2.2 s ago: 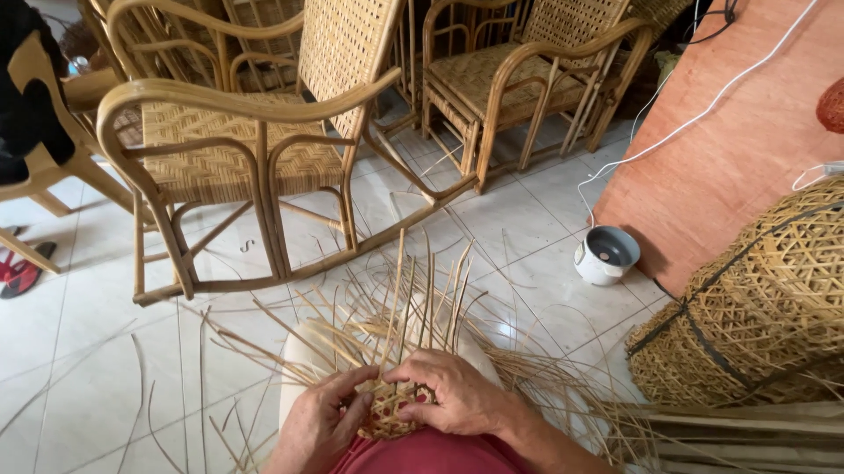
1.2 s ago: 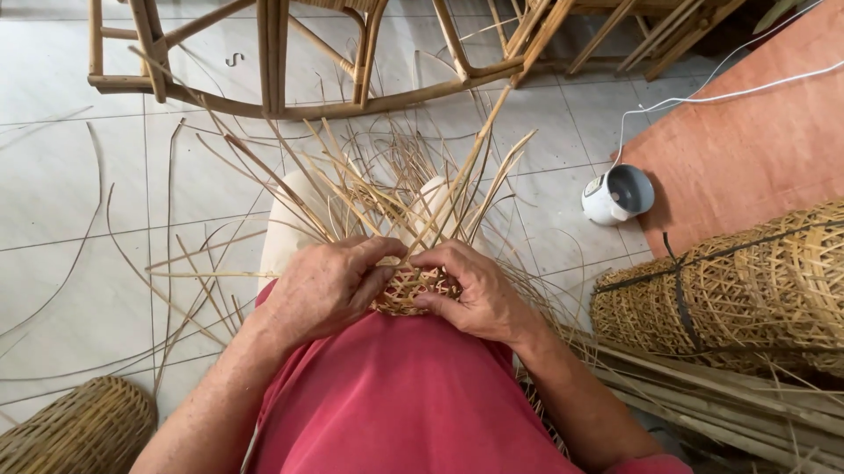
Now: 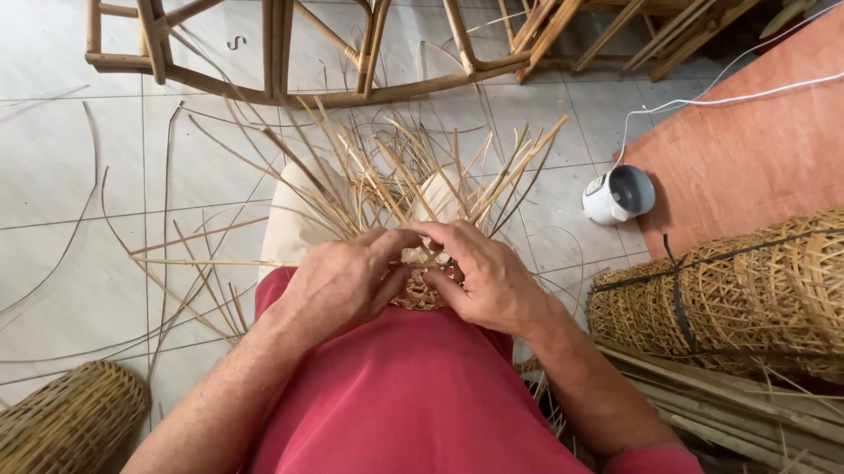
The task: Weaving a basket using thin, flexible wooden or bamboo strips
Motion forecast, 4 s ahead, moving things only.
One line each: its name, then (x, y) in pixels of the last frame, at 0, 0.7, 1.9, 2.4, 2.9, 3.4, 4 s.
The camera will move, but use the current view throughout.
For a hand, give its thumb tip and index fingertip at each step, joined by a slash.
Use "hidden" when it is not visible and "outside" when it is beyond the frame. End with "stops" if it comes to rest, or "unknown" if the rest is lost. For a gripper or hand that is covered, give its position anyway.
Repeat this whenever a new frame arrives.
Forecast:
left hand: (402, 268)/(408, 248) (411, 276)/(397, 277) (406, 262)/(423, 247) (416, 272)/(425, 253) (418, 268)/(423, 247) (418, 272)/(416, 230) (383, 264)/(394, 256)
right hand: (429, 270)/(413, 223) (443, 274)/(419, 260) (421, 297)/(426, 269) (421, 294)/(437, 266) (423, 290)/(441, 264) (436, 265)/(423, 217) (440, 269)/(429, 254)

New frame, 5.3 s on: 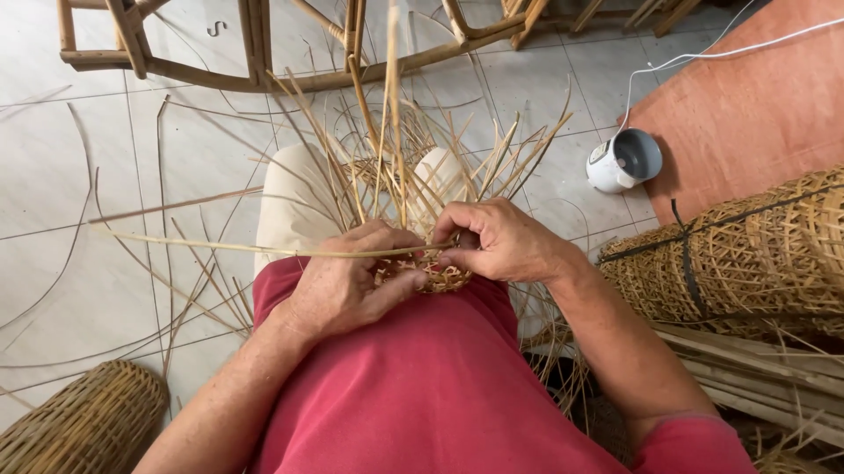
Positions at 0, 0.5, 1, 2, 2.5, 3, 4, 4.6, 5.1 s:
left hand: (421, 277)/(417, 249) (422, 236)/(416, 210) (415, 202)/(428, 206) (350, 247)/(348, 251) (381, 273)/(382, 268) (432, 262)/(420, 233) (406, 238)/(406, 244) (424, 240)/(417, 247) (419, 253)/(426, 246)
right hand: (439, 259)/(440, 246) (444, 249)/(445, 247) (443, 256)/(443, 264) (445, 252)/(451, 257) (444, 256)/(431, 256) (447, 258)/(446, 264) (435, 266)/(459, 257) (432, 266)/(453, 261) (440, 275)/(453, 259)

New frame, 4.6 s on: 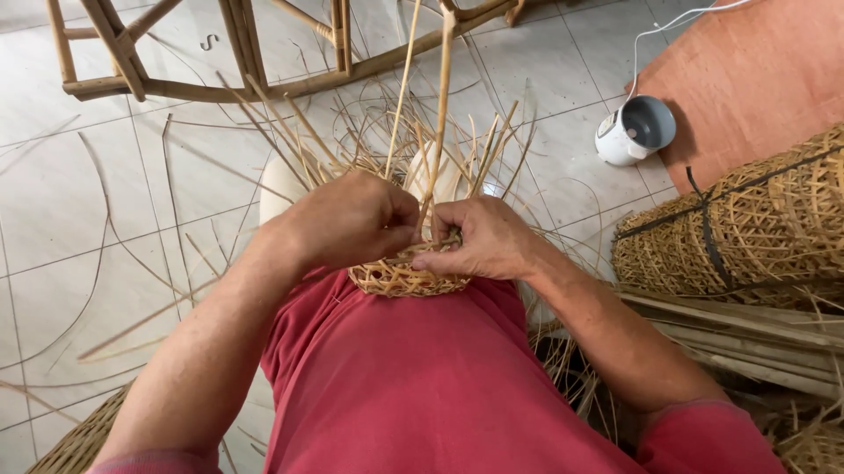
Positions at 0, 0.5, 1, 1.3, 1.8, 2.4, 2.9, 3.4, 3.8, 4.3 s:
small unfinished woven basket: (406, 266) (421, 262) (423, 265) (427, 264) stops
left hand: (409, 236)/(405, 244) (405, 251)/(414, 242) (402, 248)/(415, 251) (402, 259)/(415, 253) (398, 254)/(411, 248) (397, 257)/(411, 250) (400, 269)/(417, 253) (414, 262)/(420, 252) stops
right hand: (423, 261)/(445, 254) (432, 269)/(444, 253) (428, 254)/(449, 251) (441, 244)/(450, 259) (444, 261)/(448, 254) (441, 272)/(451, 249) (441, 249)/(441, 252) (445, 241)/(440, 247) (458, 270)/(441, 241) (449, 272)/(441, 256)

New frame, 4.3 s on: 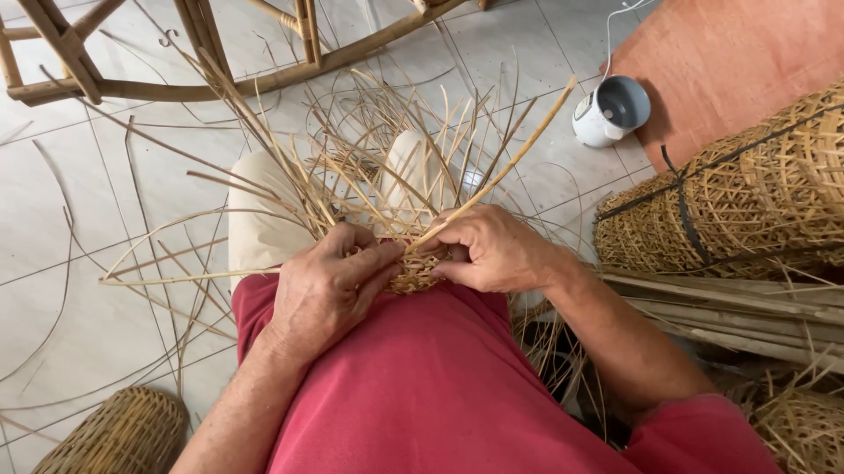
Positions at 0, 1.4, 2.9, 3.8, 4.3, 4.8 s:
small unfinished woven basket: (410, 259) (404, 249) (393, 258) (377, 249) (390, 255) (394, 265)
left hand: (393, 265)/(397, 253) (384, 259)/(386, 243) (376, 246)/(386, 244) (392, 301)/(411, 279) (384, 287)/(402, 261) (385, 261)/(383, 252)
right hand: (432, 270)/(423, 254) (440, 272)/(453, 213) (415, 234)/(407, 236) (466, 234)/(444, 201) (466, 248)/(449, 208) (414, 259)/(385, 217)

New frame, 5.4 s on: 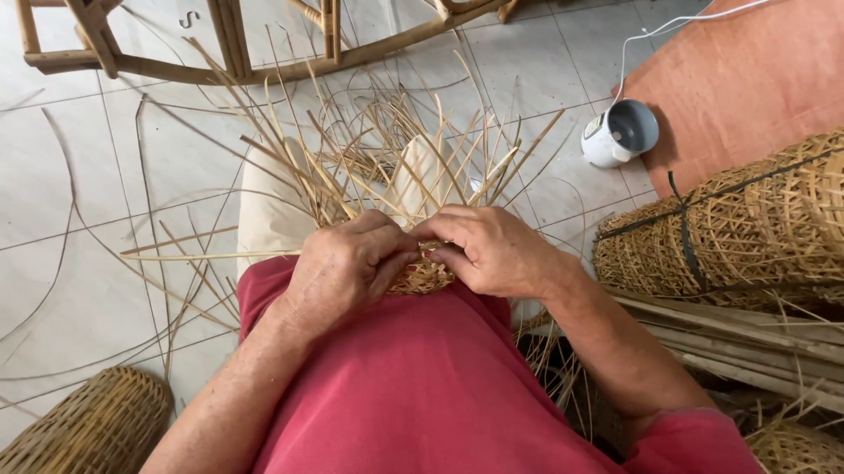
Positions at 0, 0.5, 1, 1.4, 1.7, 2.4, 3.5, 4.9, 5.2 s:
left hand: (407, 255)/(406, 254) (405, 260)/(402, 241) (360, 296)/(355, 263) (404, 239)/(432, 226) (345, 233)/(358, 229) (305, 315)/(312, 294) (409, 259)/(412, 240) (416, 266)/(416, 247) (417, 267)/(415, 248)
right hand: (431, 253)/(416, 240) (440, 258)/(428, 251) (424, 257)/(431, 267) (428, 250)/(431, 264) (425, 256)/(416, 261) (426, 257)/(413, 258) (438, 283)/(442, 270) (438, 251)/(447, 259) (436, 252)/(450, 258)

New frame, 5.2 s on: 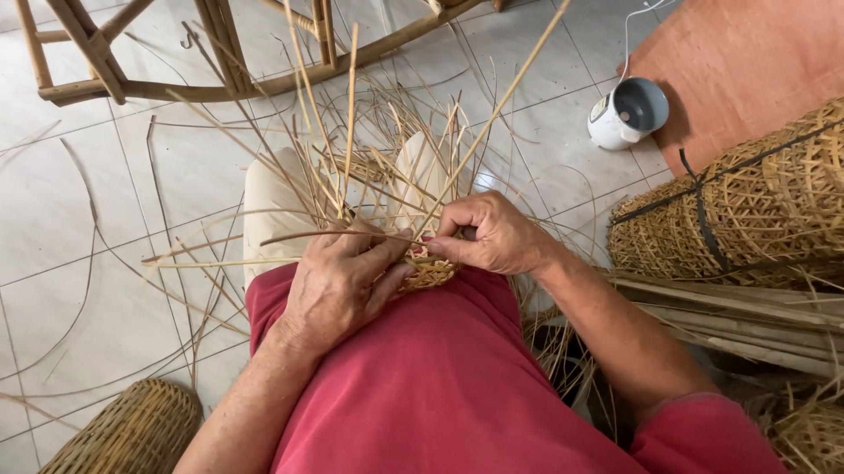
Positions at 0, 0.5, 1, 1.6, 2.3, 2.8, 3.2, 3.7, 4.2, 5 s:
left hand: (411, 264)/(408, 246) (408, 261)/(405, 244) (408, 260)/(404, 244) (408, 271)/(409, 245) (420, 278)/(424, 262) (408, 260)/(411, 238) (404, 263)/(405, 239) (406, 266)/(403, 242) (405, 273)/(402, 247) (410, 275)/(401, 253)
right hand: (431, 248)/(445, 253) (451, 233)/(428, 205) (408, 226)/(396, 167) (435, 219)/(408, 214) (414, 215)/(391, 184) (425, 254)/(406, 251) (419, 257)/(420, 258) (411, 249)/(401, 255) (409, 258)/(387, 264) (428, 250)/(415, 245)

